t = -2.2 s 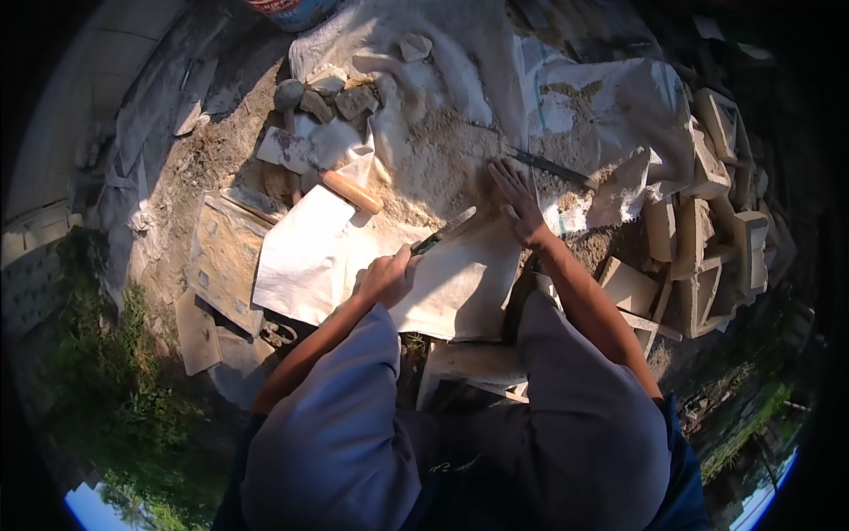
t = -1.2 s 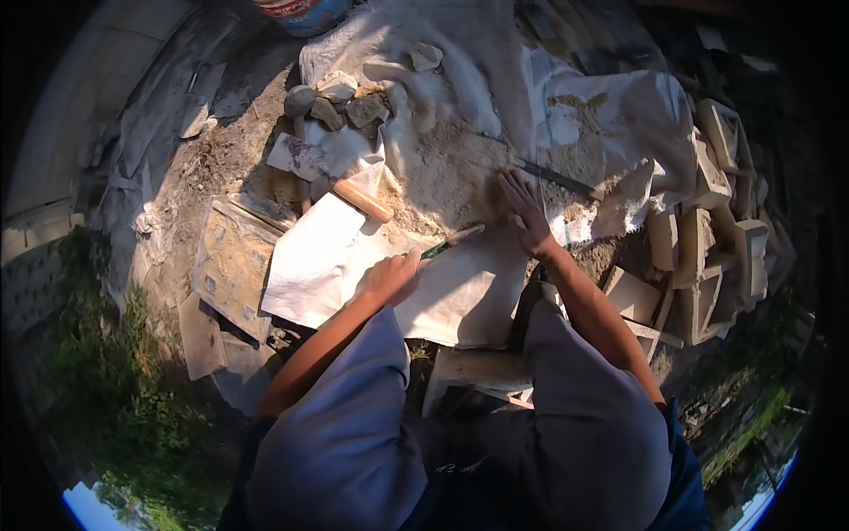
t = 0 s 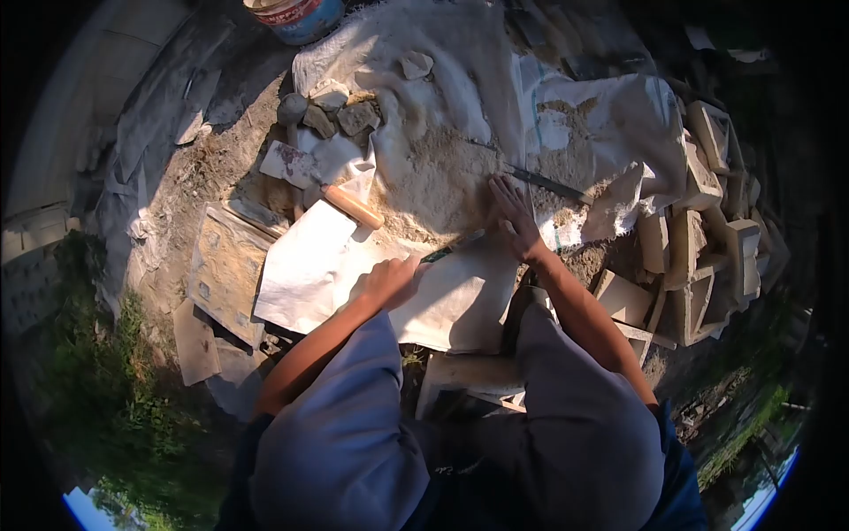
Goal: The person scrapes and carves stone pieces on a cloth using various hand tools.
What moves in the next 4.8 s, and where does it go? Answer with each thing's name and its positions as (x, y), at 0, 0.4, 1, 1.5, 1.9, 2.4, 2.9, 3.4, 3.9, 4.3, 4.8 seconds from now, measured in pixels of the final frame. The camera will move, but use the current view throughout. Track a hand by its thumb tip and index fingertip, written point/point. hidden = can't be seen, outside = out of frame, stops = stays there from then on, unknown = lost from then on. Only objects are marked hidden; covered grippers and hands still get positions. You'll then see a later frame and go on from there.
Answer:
green-handled metal scraper: (451, 247) (434, 234) (438, 243) (440, 242) (445, 250) (442, 228) (441, 230) (427, 224) (437, 228) (442, 233) (450, 239)
left hand: (422, 268)/(409, 265) (415, 261)/(401, 263) (414, 263)/(399, 265) (419, 268)/(406, 270) (415, 268)/(403, 267) (425, 253)/(409, 260) (420, 251)/(405, 256) (414, 247)/(397, 255) (422, 251)/(406, 261) (428, 252)/(410, 257) (429, 264)/(417, 266)

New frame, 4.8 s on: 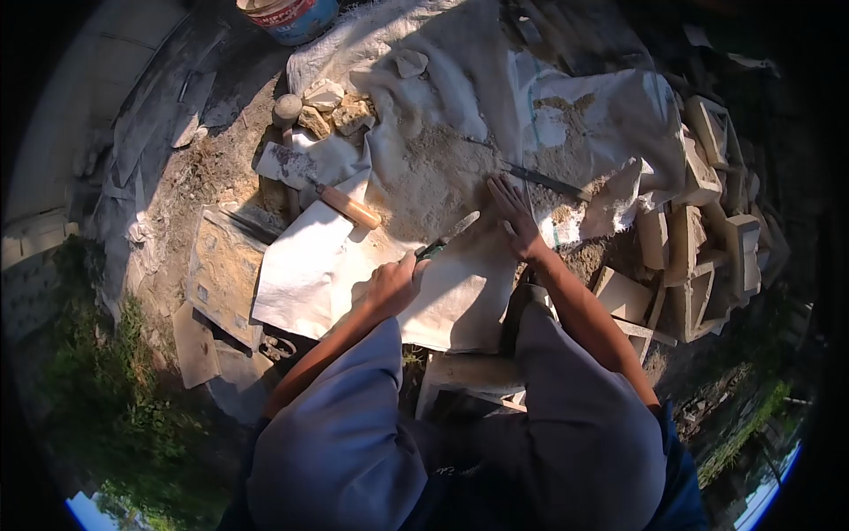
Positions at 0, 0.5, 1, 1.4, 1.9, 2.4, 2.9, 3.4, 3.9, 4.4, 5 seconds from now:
green-handled metal scraper: (447, 238) (442, 242) (446, 247) (445, 238) (446, 252) (416, 243) (415, 244) (420, 251) (423, 227) (473, 234) (433, 208)
left hand: (426, 263)/(414, 266) (420, 266)/(407, 264) (417, 271)/(406, 268) (424, 265)/(414, 266) (417, 271)/(405, 271) (403, 267)/(389, 272) (392, 265)/(378, 269) (398, 269)/(381, 272) (395, 251)/(390, 260) (422, 267)/(422, 266) (371, 244)/(366, 225)

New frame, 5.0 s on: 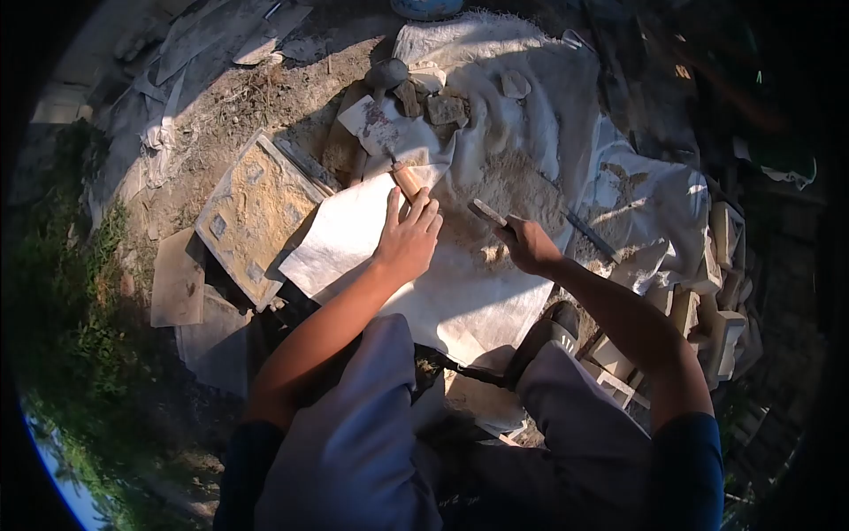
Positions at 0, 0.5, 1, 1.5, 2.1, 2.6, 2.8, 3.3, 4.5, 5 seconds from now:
green-handled metal scraper: (503, 224) (485, 229) (467, 225) (462, 221) (453, 212) (460, 218) (460, 224) (463, 236) (460, 250) (465, 251)
left hand: (433, 238)/(435, 217) (421, 262)/(419, 237) (417, 267)/(415, 235) (416, 259)/(409, 243) (414, 257)/(410, 248) (413, 262)/(410, 248) (411, 266)/(411, 247) (419, 283)/(409, 246) (419, 289)/(403, 250) (425, 290)/(403, 245)
right hand: (498, 232)/(505, 232) (477, 241)/(483, 232) (462, 228)/(470, 224) (459, 228)/(469, 226) (455, 211)/(466, 217) (458, 222)/(468, 226) (463, 234)/(470, 231) (472, 246)/(476, 241) (465, 254)/(471, 251) (468, 259)/(474, 251)

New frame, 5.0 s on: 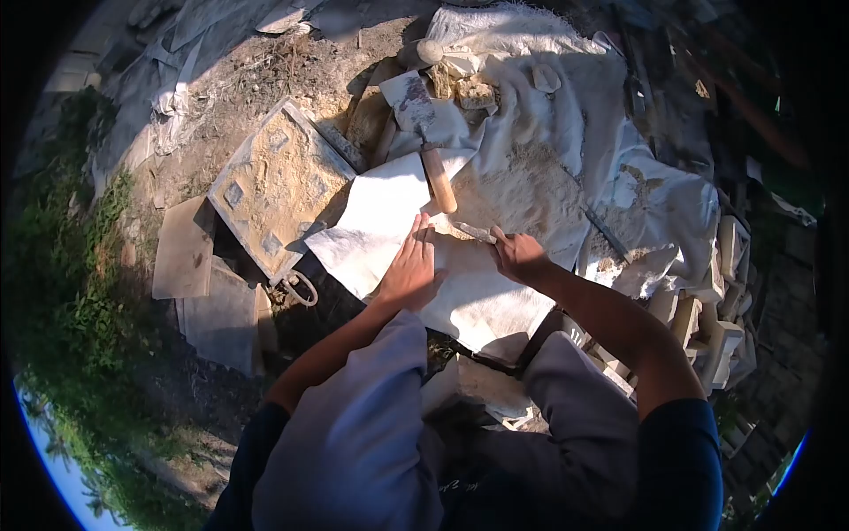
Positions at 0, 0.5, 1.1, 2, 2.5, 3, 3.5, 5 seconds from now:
green-handled metal scraper: (488, 238) (490, 240) (489, 243) (480, 246) (480, 248) (511, 248) (507, 252) (520, 255)
right hand: (491, 246)/(496, 238) (493, 251)/(497, 238) (490, 253)/(495, 240) (486, 255)/(489, 245) (484, 259)/(494, 255) (504, 257)/(509, 240) (516, 264)/(516, 252) (520, 260)/(525, 251)

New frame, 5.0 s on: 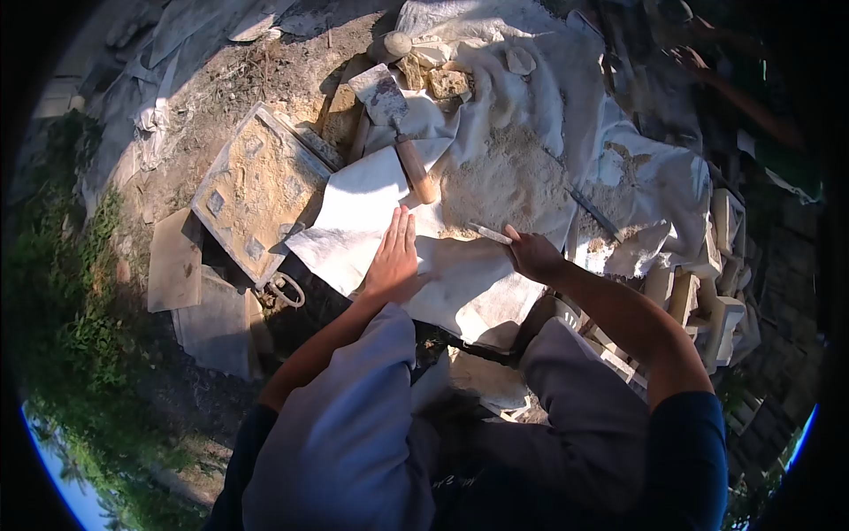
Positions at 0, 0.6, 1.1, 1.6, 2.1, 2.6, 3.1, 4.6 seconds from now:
green-handled metal scraper: (505, 240) (496, 236) (502, 214) (517, 196) (550, 154) (533, 209) (589, 194) (589, 194)
long narrow dark metal blade: (590, 210) (590, 210) (590, 210) (590, 210) (590, 210) (590, 210) (587, 207) (546, 211)
right hand: (505, 246)/(510, 237) (501, 247)/(503, 235) (507, 228)/(513, 226) (523, 210)/(525, 204) (552, 157)/(558, 164) (549, 219)/(549, 213) (588, 212)/(600, 194) (568, 237)/(569, 239)

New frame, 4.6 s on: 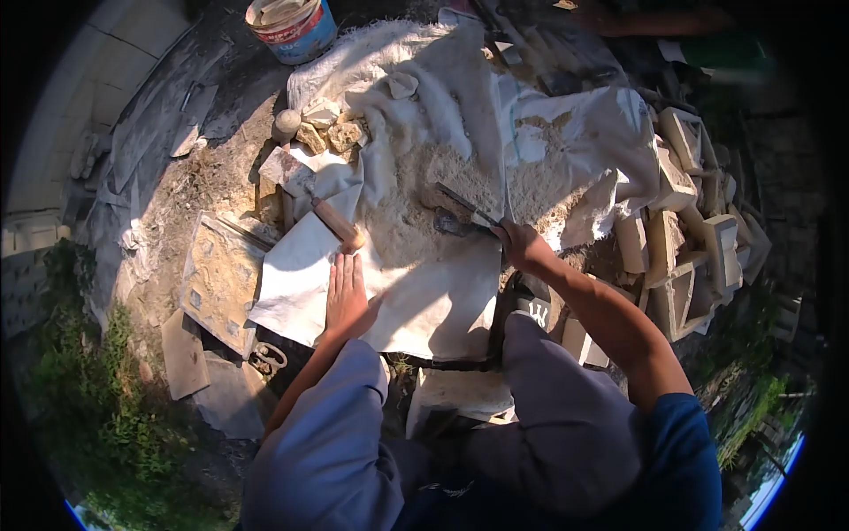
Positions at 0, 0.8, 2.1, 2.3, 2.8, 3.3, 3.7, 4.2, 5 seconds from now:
long narrow dark metal blade: (475, 212) (486, 204) (463, 210) (466, 172) (461, 179) (454, 180) (450, 182) stops
right hand: (497, 230)/(503, 231) (517, 221)/(521, 217) (471, 218)/(487, 231) (471, 179)/(483, 193) (470, 180)/(487, 200) (460, 181)/(479, 198) (458, 185)/(478, 202) (470, 189)/(482, 201) (460, 196)/(475, 207)

